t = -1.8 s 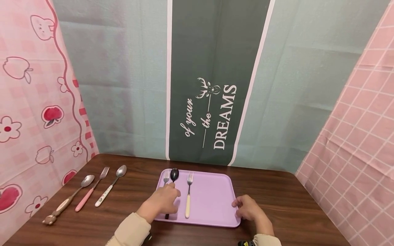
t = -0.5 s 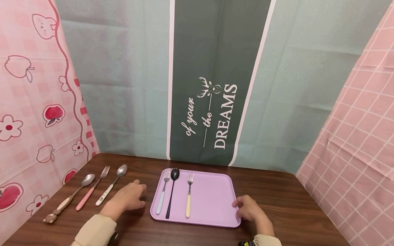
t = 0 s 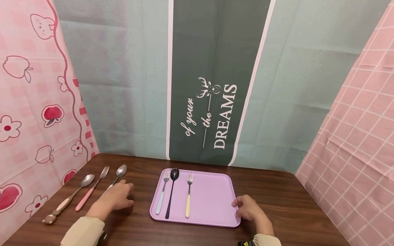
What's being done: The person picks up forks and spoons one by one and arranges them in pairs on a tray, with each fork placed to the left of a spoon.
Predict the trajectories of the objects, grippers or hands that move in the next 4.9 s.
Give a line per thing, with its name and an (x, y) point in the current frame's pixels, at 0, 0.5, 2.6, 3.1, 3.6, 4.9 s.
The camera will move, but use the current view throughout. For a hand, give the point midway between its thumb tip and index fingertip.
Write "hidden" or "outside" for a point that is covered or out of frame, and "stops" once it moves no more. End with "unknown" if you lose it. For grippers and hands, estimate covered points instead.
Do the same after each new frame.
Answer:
left hand: (132, 201) (123, 201) unknown

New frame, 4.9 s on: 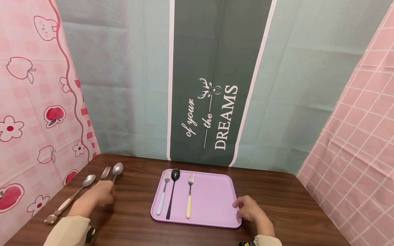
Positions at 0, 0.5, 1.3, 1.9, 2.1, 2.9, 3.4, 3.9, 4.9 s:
spoon with white patterned handle: hidden (117, 185) (128, 184) (134, 185) (136, 184) (144, 186) (150, 186) (157, 185) (174, 185)

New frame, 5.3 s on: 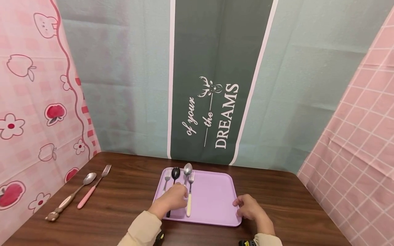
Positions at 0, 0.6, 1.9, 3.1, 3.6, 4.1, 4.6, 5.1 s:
spoon with white patterned handle: (185, 185) (194, 187) (200, 193) stops
left hand: (187, 204) (198, 207) (204, 211) stops

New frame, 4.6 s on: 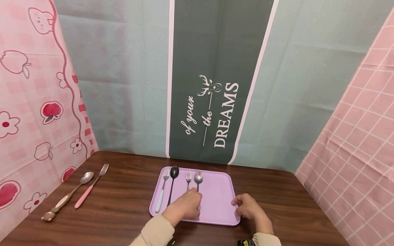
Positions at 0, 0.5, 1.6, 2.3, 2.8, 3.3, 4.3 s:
left hand: (200, 211) (201, 210) (189, 206) (173, 198) (160, 197) (148, 195) (126, 193)

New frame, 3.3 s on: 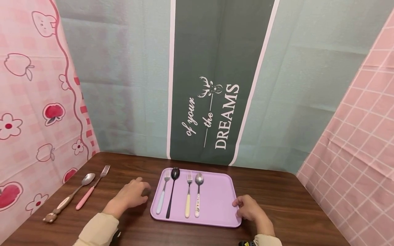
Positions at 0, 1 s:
left hand: (149, 197) (127, 194)

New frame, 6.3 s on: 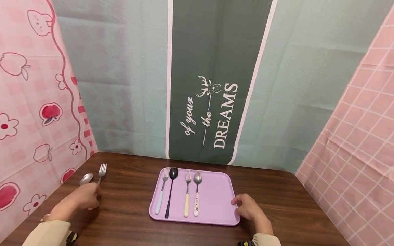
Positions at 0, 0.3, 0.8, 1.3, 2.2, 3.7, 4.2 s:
fork with pink handle: hidden (107, 185) (119, 184) (128, 183) (143, 182) (166, 184) (177, 185)

